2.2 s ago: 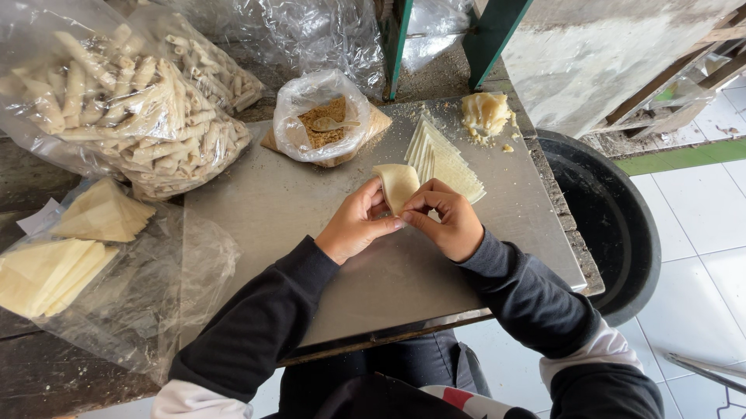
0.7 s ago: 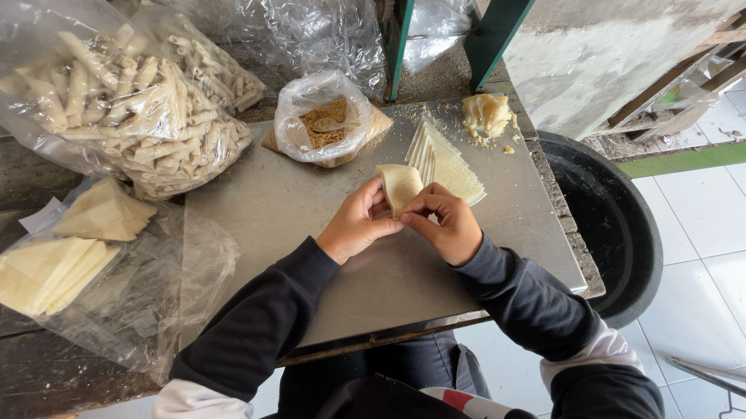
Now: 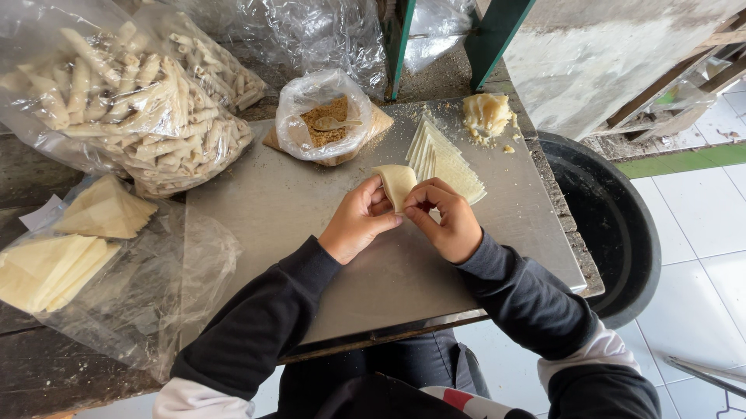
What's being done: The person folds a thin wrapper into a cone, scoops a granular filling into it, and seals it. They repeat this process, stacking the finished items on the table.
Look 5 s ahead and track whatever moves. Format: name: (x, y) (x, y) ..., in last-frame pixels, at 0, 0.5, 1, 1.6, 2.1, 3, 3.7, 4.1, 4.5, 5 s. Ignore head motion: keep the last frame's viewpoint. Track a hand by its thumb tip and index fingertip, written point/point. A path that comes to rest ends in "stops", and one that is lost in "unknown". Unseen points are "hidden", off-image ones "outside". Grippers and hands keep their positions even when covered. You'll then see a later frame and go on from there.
thin triangular wrapper: hidden hidden hidden hidden hidden hidden (426, 188) (498, 143) (456, 180) (462, 187)
left hand: (400, 218)/(403, 178) (401, 216)/(404, 178) (402, 218)/(406, 179) (402, 216)/(407, 179) (404, 205)/(407, 171) (400, 210)/(398, 165) (393, 216)/(403, 174) (375, 203)/(382, 163) (378, 202)/(383, 164) (395, 207)/(390, 165)
right hand: (408, 212)/(407, 206) (412, 210)/(410, 204) (413, 208)/(411, 204) (415, 206)/(413, 203) (416, 203)/(412, 200) (414, 204)/(412, 201) (419, 203)/(422, 182) (490, 156)/(486, 153) (462, 193)/(450, 187) (429, 220)/(436, 187)

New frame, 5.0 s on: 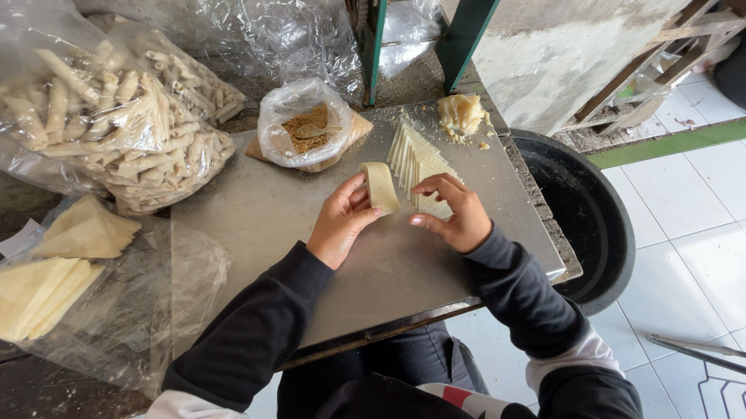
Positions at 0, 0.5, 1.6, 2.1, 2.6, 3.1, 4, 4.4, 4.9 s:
bundle of thin pale wrappers: (381, 187) (386, 190) (374, 184) (377, 185) (378, 187) (379, 187) (394, 192) stops
thin triangular wrapper: hidden hidden (440, 191) (466, 168) (441, 193) stops
left hand: (378, 211)/(372, 171) (385, 214)/(378, 177) (367, 201)/(366, 170) (368, 203)/(369, 170) (370, 205)/(369, 171) (372, 205)/(371, 171) (391, 219)/(388, 178) stops
right hand: (411, 221)/(416, 189) (389, 219)/(392, 205) (455, 198)/(439, 190) (497, 162)/(487, 158) (449, 208)/(435, 198) (441, 217)/(428, 206) (405, 213)/(402, 201) (401, 218)/(402, 207) (405, 218)/(404, 210)

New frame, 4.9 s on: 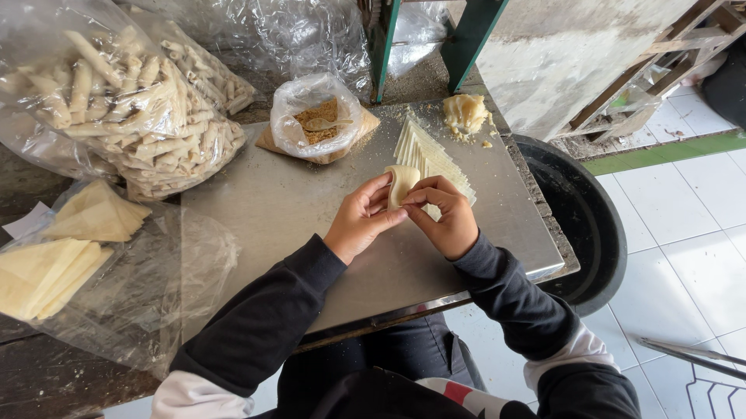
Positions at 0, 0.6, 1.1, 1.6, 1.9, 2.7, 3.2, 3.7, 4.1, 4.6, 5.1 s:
bundle of thin pale wrappers: (402, 185) (400, 193) (398, 198) (397, 203) (392, 197) (379, 195) (379, 195) (392, 198) (394, 204) (386, 199) (386, 198)
thin triangular wrapper: hidden hidden hidden (410, 196) (450, 178) (448, 186) (445, 197) (450, 202) (450, 202) (450, 202) hidden
thin triangular wrapper: hidden hidden hidden hidden hidden hidden hidden hidden (414, 196) (516, 168) (447, 207)
left hand: (400, 212)/(395, 172) (394, 212)/(395, 180) (399, 208)/(401, 197) (391, 204)/(394, 197) (373, 194)/(380, 184) (362, 189)/(369, 180) (363, 190)/(371, 181) (386, 196)/(387, 189) (388, 201)/(391, 197) (369, 192)/(376, 183) (370, 194)/(376, 184)
right hand: (409, 210)/(409, 203) (427, 188)/(414, 193) (407, 215)/(412, 201) (414, 207)/(413, 202) (476, 176)/(468, 168) (461, 187)/(451, 180) (458, 199)/(441, 193) (425, 234)/(428, 200) (423, 198)/(421, 196) (525, 161)/(521, 151) (461, 215)/(445, 204)

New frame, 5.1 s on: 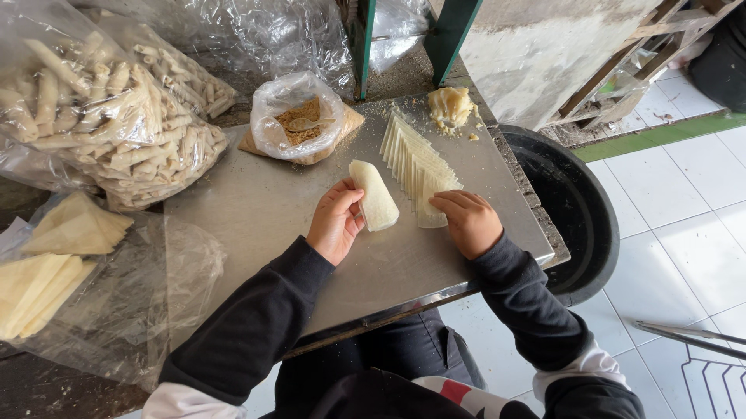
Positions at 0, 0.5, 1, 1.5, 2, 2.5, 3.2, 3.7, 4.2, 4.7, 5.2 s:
bundle of thin pale wrappers: (374, 196) (379, 194) (390, 210) (382, 201) (383, 200) (386, 203) (377, 202) (377, 204) (398, 216) (447, 221) (446, 231)
thin triangular wrapper: hidden hidden (401, 204) (496, 148) (437, 207) (442, 215) (442, 215) hidden hidden hidden hidden
thin triangular wrapper: hidden hidden hidden hidden hidden hidden (483, 178) (437, 215) (438, 220) hidden hidden
left hand: (357, 192)/(363, 182) (368, 193)/(370, 185) (385, 209)/(387, 202) (369, 196)/(375, 187) (373, 195)/(377, 186) (382, 203)/(384, 195) (368, 191)/(373, 185) (369, 191)/(376, 186) (397, 204)/(403, 202) (436, 229)/(431, 205) (434, 238)/(426, 220)
right hand: (450, 209)/(434, 199) (426, 236)/(429, 209) (405, 215)/(401, 207) (487, 164)/(486, 159) (437, 214)/(433, 209) (404, 242)/(413, 202) (484, 173)/(479, 167) (447, 224)/(439, 214) (425, 228)/(428, 209) (454, 199)/(456, 195) (445, 213)/(451, 199)

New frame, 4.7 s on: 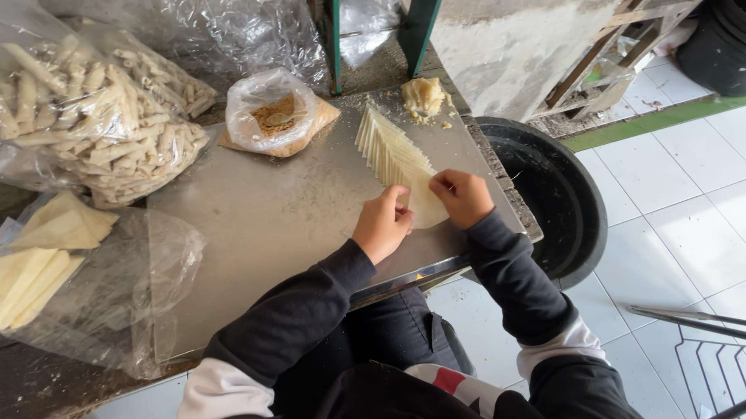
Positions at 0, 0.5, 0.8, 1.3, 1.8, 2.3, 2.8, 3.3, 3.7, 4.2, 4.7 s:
left hand: (414, 214)/(409, 191) (412, 223)/(405, 205) (415, 219)/(402, 206) (408, 214)/(382, 172) (409, 198)/(365, 152) (424, 200)/(376, 150) (426, 209)/(373, 159) (429, 213)/(376, 165) (430, 216)/(377, 168) (430, 219)/(372, 164) (428, 218)/(370, 161)
right hand: (432, 185)/(434, 182) (424, 199)/(430, 186) (459, 115)/(437, 97) (409, 76)/(413, 60) (442, 131)/(408, 121) (448, 189)/(408, 186) (444, 176)/(409, 179) (430, 179)/(394, 180) (425, 162)/(387, 166) (427, 92)/(409, 82) (415, 108)/(414, 102)

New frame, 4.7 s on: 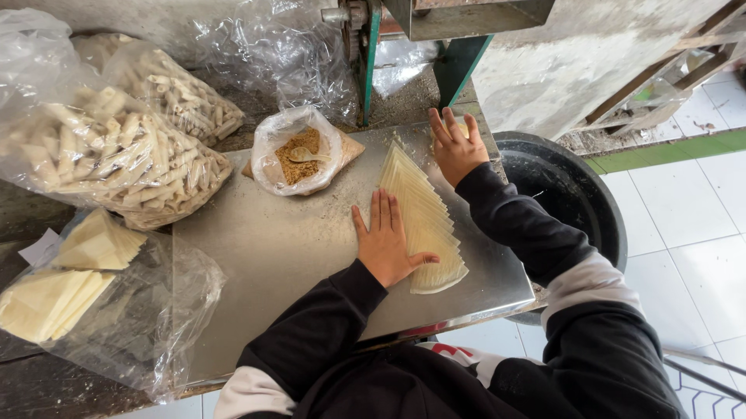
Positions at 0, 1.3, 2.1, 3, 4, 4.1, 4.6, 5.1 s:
right hand: (441, 142)/(441, 135) (437, 184)/(399, 186) (447, 140)/(443, 135) (440, 166)/(405, 160) (428, 128)/(412, 113) (435, 132)/(432, 120) (436, 168)/(396, 155) (417, 168)/(391, 157)

